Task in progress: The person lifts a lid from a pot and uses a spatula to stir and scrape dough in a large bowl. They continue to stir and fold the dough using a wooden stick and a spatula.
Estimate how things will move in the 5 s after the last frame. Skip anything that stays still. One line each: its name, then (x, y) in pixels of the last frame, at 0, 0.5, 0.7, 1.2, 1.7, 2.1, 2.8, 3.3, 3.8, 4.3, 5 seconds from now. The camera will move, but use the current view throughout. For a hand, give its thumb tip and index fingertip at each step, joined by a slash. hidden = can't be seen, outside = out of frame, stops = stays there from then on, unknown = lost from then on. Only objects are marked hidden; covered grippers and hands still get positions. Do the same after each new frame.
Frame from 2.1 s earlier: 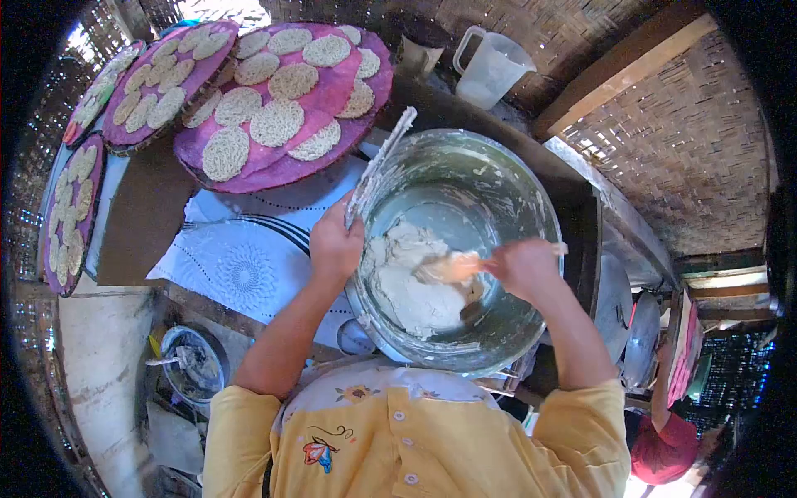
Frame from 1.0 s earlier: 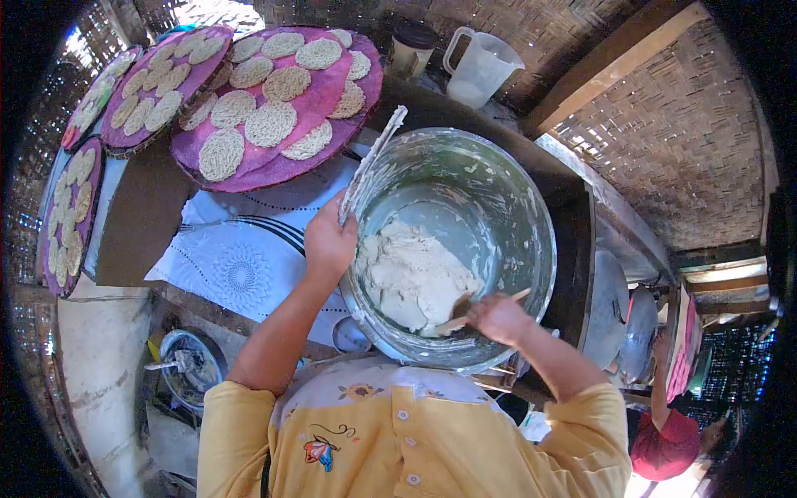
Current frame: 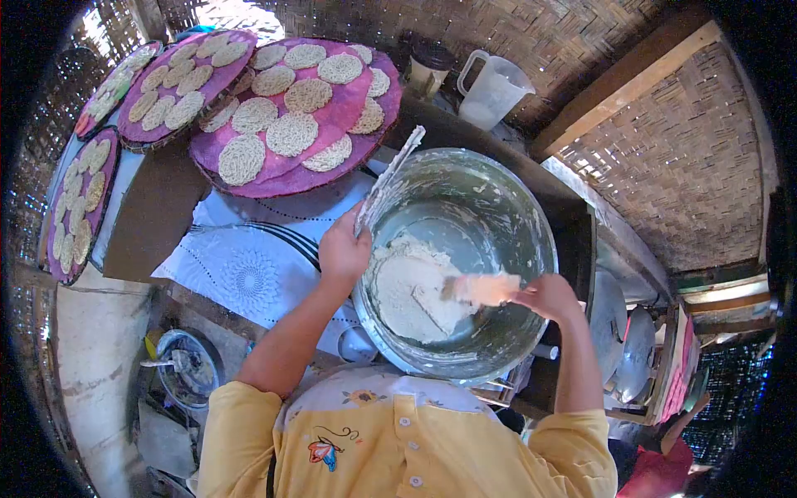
wooden spatula: (501, 290) (516, 264) (453, 245) (490, 322) (480, 318) (454, 304) stops
right hand: (504, 296)/(523, 297) (513, 278)/(529, 270) (468, 260)/(477, 244) (505, 328)/(504, 324) (495, 331)/(489, 311) (457, 273)/(461, 271) (417, 245)/(418, 244) (410, 238)/(409, 241) (433, 156)/(432, 162) (415, 219)/(413, 213) (412, 248)/(407, 246)

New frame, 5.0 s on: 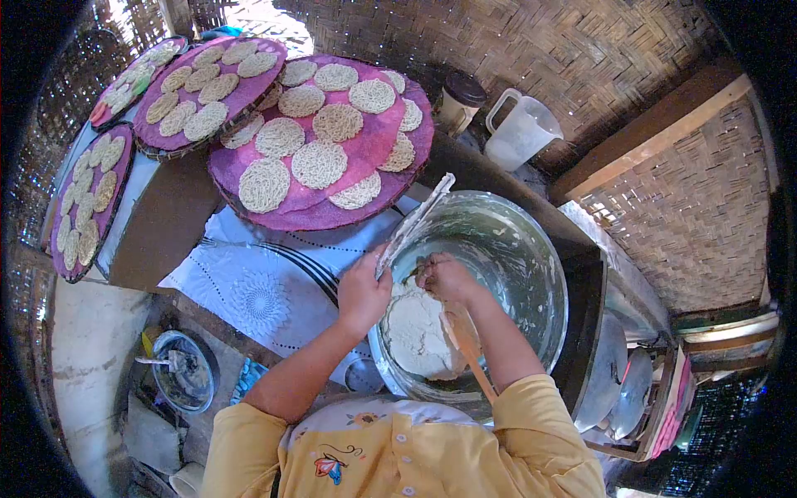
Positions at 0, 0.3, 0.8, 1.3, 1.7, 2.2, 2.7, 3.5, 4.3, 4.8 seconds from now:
wooden spatula: (468, 350) (468, 350) (468, 350) (468, 350) (485, 326) (429, 256) (484, 307) (457, 319) hidden hidden
right hand: (428, 287)/(423, 284) (428, 278)/(429, 274) (425, 275)/(427, 277) (474, 338)/(482, 303) (503, 340)/(492, 325) (420, 266)/(426, 261) (498, 310)/(488, 303) (474, 334)/(469, 322) (391, 284)/(392, 276) (396, 284)/(399, 278)

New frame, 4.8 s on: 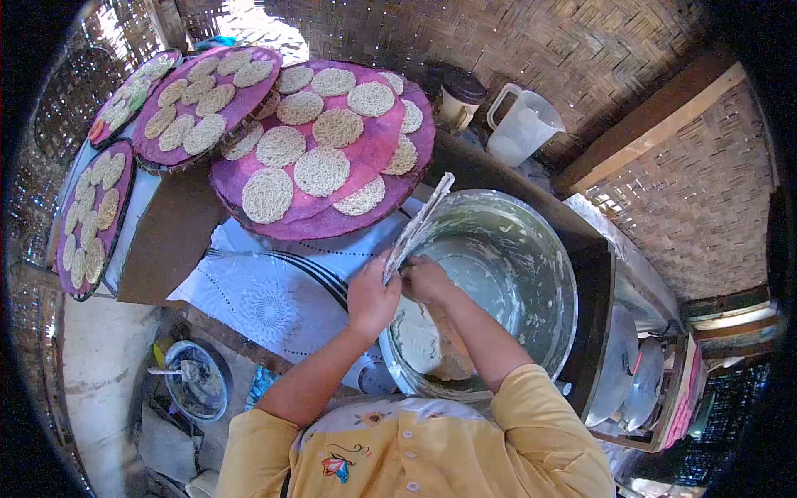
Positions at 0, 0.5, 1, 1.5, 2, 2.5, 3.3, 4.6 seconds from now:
large metal bowl of dough: (479, 298) (481, 302) (483, 309) (490, 310) (493, 309) (490, 304) (491, 307) (484, 305)
wooden spatula: hidden (476, 353) (478, 354) (527, 336) (545, 321) (546, 326) (498, 335) (485, 292)
right hand: (405, 286)/(408, 280) (481, 169)/(483, 163) (474, 368)/(482, 342) (562, 347)/(552, 339) (553, 322)/(557, 322) (550, 329)/(555, 325) (495, 331)/(500, 333) (480, 291)/(487, 296)

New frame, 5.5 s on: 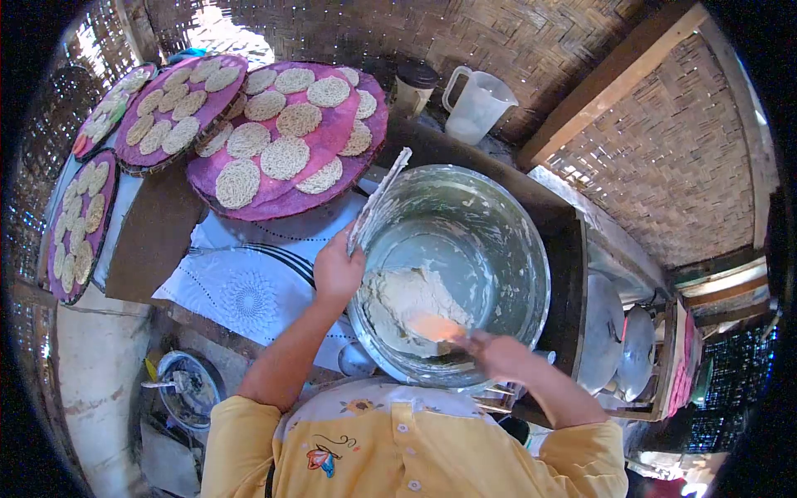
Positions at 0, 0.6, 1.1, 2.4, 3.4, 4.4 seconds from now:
wooden spatula: (448, 332) (480, 286) (442, 297) (503, 328) (494, 320) (480, 264)
right hand: (487, 366)/(458, 338) (489, 294)/(485, 288) (472, 330)/(461, 306) (526, 337)/(527, 335) (505, 328)/(506, 328) (490, 285)/(495, 284)

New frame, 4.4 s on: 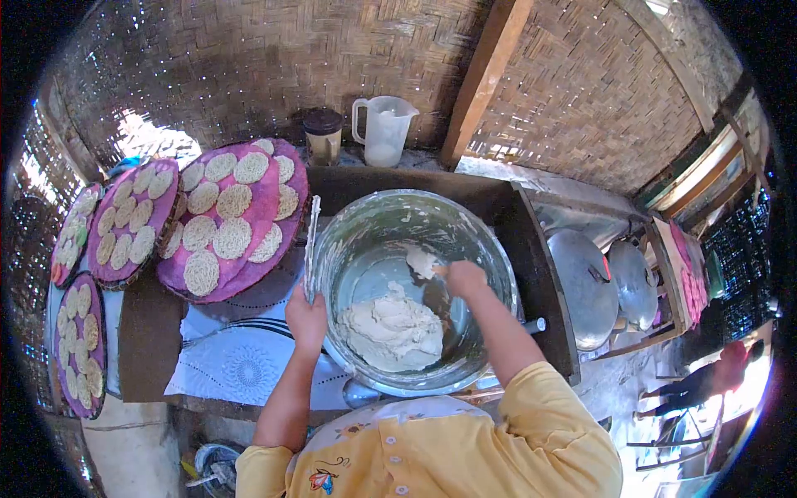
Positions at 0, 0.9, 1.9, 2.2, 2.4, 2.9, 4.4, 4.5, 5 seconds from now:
wooden spatula: (435, 268) (415, 288) (345, 322) (378, 323) (361, 337) (364, 309) (430, 297) (416, 278) (403, 261)
right hand: (450, 283)/(456, 280) (452, 323)/(446, 313) (359, 334)/(360, 329) (401, 328)/(395, 319) (381, 349)/(377, 341) (394, 318)/(394, 313) (464, 299)/(445, 294) (445, 290)/(429, 283) (433, 269)/(419, 261)

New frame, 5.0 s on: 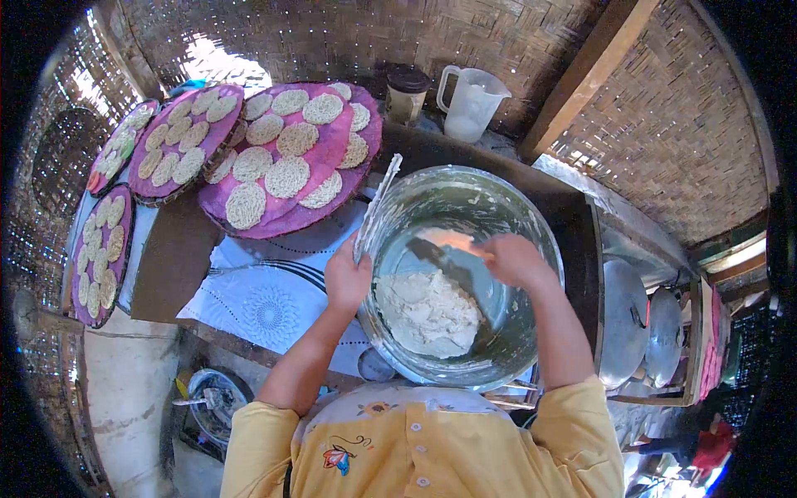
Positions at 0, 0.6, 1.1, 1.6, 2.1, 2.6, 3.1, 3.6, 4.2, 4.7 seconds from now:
large metal bowl of dough: (461, 278) (461, 279) (465, 286) (469, 291) (469, 291) (469, 291) (467, 288) (516, 268) stops
wooden spatula: (461, 244) (463, 311) (511, 352) (554, 363) (547, 367) (488, 349) (541, 331) stops
dough-covered wooden stick: (376, 208) (378, 207) (344, 264) (391, 291) (405, 285) (477, 265) stops
left hand: (364, 254)/(359, 231) (364, 254)/(358, 231) (362, 257)/(360, 232) (394, 308)/(386, 294) (425, 314)/(422, 305) (352, 342)/(349, 318) (370, 289)/(371, 274) (445, 271)/(437, 240) (322, 330)/(309, 310) (364, 342)/(364, 326)
right hand: (491, 262)/(478, 250) (500, 339)/(486, 324) (541, 375)/(531, 359) (567, 404)/(571, 383) (559, 408)/(561, 386) (506, 363)/(504, 361) (540, 343)/(552, 329) (553, 339)/(562, 328) (610, 397)/(627, 390) (568, 399)/(601, 397)

